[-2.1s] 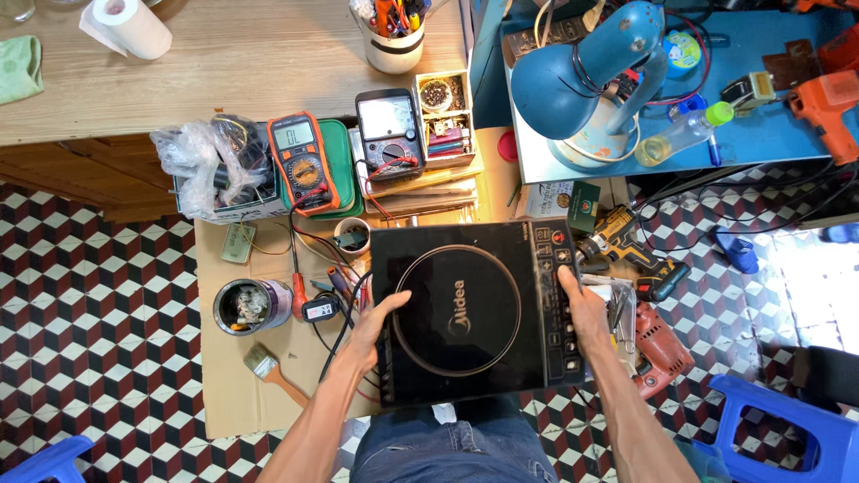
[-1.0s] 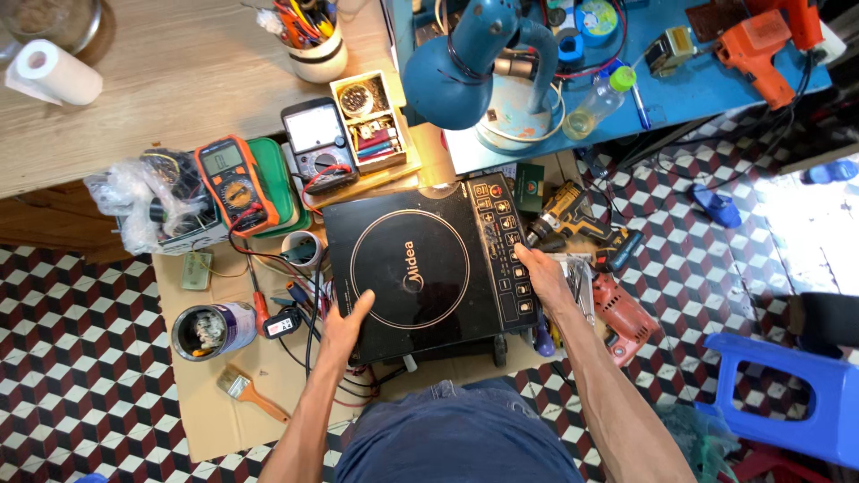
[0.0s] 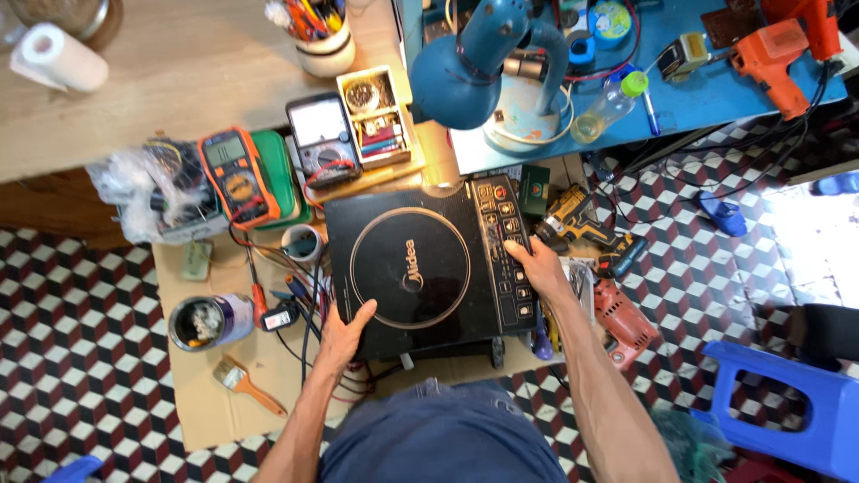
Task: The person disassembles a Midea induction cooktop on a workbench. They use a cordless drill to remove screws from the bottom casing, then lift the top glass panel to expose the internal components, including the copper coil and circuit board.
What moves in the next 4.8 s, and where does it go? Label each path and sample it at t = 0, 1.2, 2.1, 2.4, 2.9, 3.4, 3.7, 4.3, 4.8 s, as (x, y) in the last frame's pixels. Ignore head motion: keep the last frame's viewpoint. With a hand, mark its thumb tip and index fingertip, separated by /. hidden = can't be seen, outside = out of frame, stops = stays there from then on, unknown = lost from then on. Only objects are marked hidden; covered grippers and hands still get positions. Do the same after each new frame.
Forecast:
left hand: (373, 303)/(359, 287) (372, 312)/(358, 294) (367, 307)/(351, 292) (365, 301)/(351, 289) (357, 296)/(350, 283) (362, 299)/(358, 292) (370, 315)/(323, 333) (406, 334)/(356, 342) (408, 331)/(356, 347)
right hand: (509, 243)/(509, 246) (496, 289)/(529, 269) (516, 268)/(510, 268) (531, 265)/(520, 270) (529, 305)/(521, 303) (530, 305)/(522, 299) (527, 260)/(525, 260) (496, 210)/(491, 206) (504, 207)/(497, 206)

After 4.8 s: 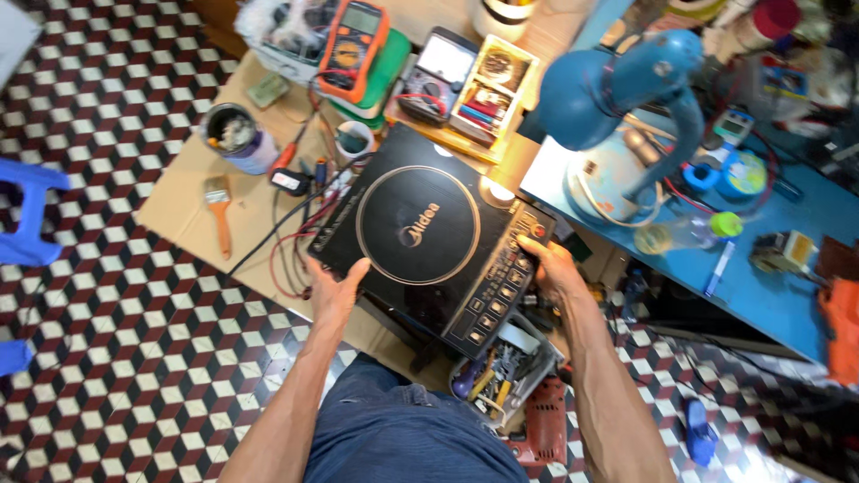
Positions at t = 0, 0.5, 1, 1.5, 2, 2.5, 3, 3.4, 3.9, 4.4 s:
black Midea induction cooktop: (431, 239) (438, 243) (432, 232) (449, 235) (441, 245) (409, 279) (370, 307) (398, 264) (416, 254) (408, 250)
left hand: (366, 264)/(317, 244) (366, 265)/(312, 254) (369, 259)/(326, 240) (380, 267)/(360, 253) (350, 189)/(352, 204) (275, 174)/(313, 202) (182, 160)/(221, 193) (299, 182)/(327, 188) (325, 192)/(341, 197) (281, 213)/(283, 228)
right hand: (522, 239)/(518, 236) (523, 243)/(519, 243) (519, 255)/(518, 264) (486, 330)/(490, 328) (527, 272)/(505, 269) (527, 325)/(508, 308) (494, 308)/(485, 292) (471, 283)/(490, 258) (483, 269)/(497, 250) (514, 402)/(508, 397)

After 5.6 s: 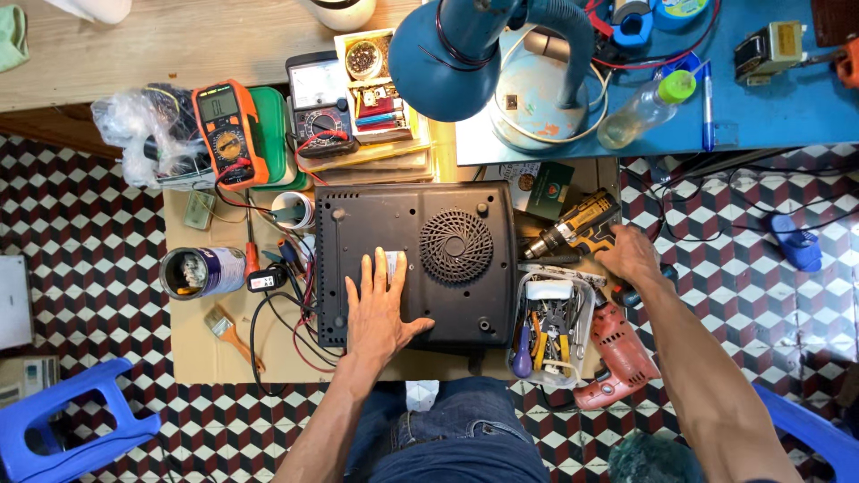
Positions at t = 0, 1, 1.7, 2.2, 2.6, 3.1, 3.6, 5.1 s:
yellow and black cordless drill: (593, 236) (579, 392) (522, 346) (499, 292) (488, 288) (459, 286) (460, 291) (562, 443)
left hand: (432, 326)/(400, 254) (427, 316)/(398, 241) (426, 315)/(398, 237) (427, 313)/(398, 237) (425, 312)/(396, 236) (422, 308)/(394, 234) (419, 305)/(390, 231) (423, 271)/(420, 267)
right hand: (597, 254)/(610, 230) (609, 361)/(616, 336) (546, 349)/(564, 330) (530, 318)/(551, 288) (511, 315)/(538, 306) (500, 314)/(521, 303) (498, 317)/(516, 314) (548, 448)/(559, 420)

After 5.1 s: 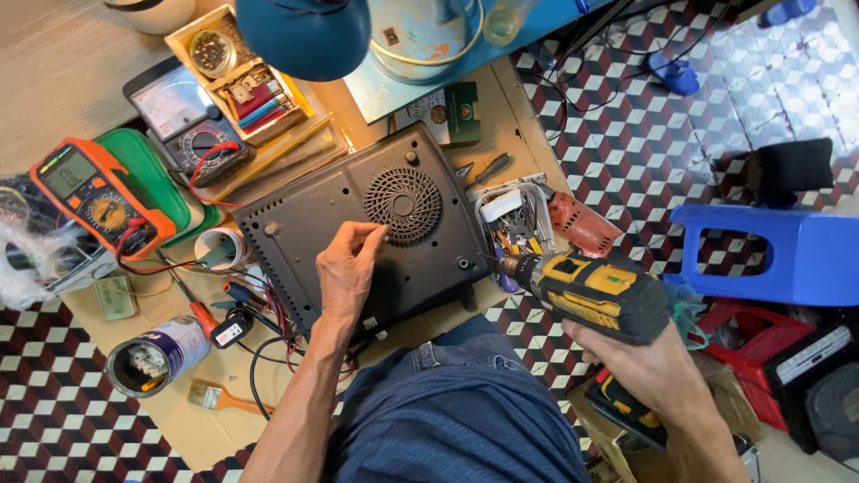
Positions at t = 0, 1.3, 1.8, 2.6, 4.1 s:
yellow and black cordless drill: (604, 306) (526, 307) (528, 309) (549, 211) (370, 334)
left hand: (381, 231)/(376, 229) (379, 234)/(376, 245) (377, 236)/(376, 249) (357, 214)/(352, 202) (302, 335)/(299, 329)
right hand: (567, 328)/(566, 301) (516, 328)/(522, 260) (516, 329)/(525, 265) (495, 259)/(489, 228) (364, 374)/(355, 340)

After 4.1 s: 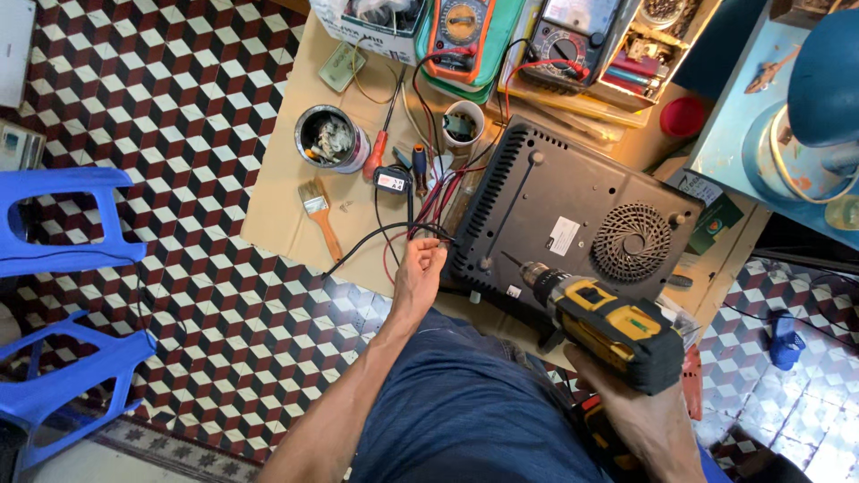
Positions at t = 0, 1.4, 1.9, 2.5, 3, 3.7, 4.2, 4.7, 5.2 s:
yellow and black cordless drill: (611, 333) (499, 318) (505, 325) (510, 333) (524, 334) (565, 383) (540, 334) (540, 340) (529, 334)
left hand: (442, 251)/(434, 241) (465, 281)/(447, 240) (458, 285)/(446, 246) (467, 295)/(468, 267) (467, 296)/(465, 266) (463, 280)/(462, 266) (458, 285)/(450, 252) (461, 286)/(454, 250) (461, 285)/(452, 245)
right hand: (572, 353)/(579, 320) (501, 351)/(500, 282) (495, 344)/(507, 295) (486, 354)/(508, 308) (500, 361)/(510, 337) (507, 402)/(524, 359) (502, 357)/(528, 333) (503, 363)/(530, 339) (495, 356)/(522, 345)

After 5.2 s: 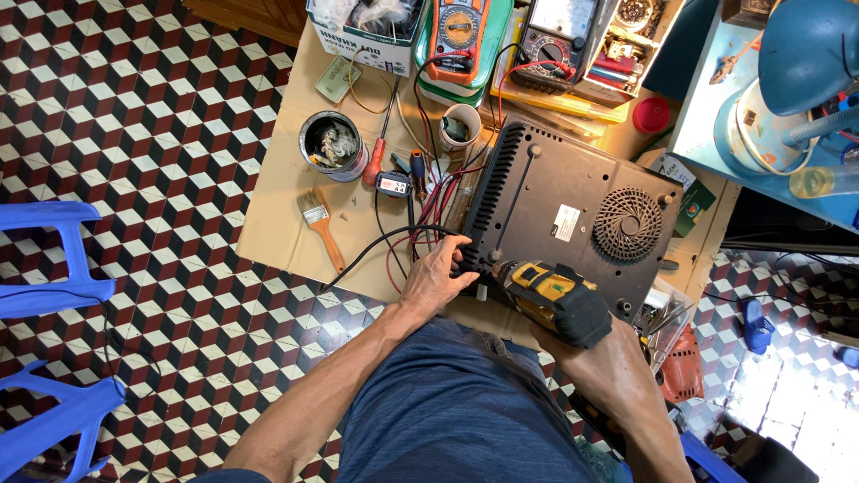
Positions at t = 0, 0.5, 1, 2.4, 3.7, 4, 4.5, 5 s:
yellow and black cordless drill: (558, 303) (549, 295) (545, 297) (567, 317) (659, 357) (656, 355) (668, 362) (667, 365)
left hand: (476, 277)/(465, 240) (478, 276)/(466, 237) (479, 277)/(466, 236) (464, 260)/(465, 249) (341, 235)/(342, 230) (364, 243)/(343, 238) (359, 212)/(346, 209) (354, 215)/(350, 208)
right hand: (531, 324)/(550, 316) (534, 320)/(546, 298) (526, 318)/(542, 283) (534, 344)/(541, 331) (616, 372)/(631, 341) (613, 373)/(632, 336) (621, 375)/(641, 343) (624, 368)/(634, 361)

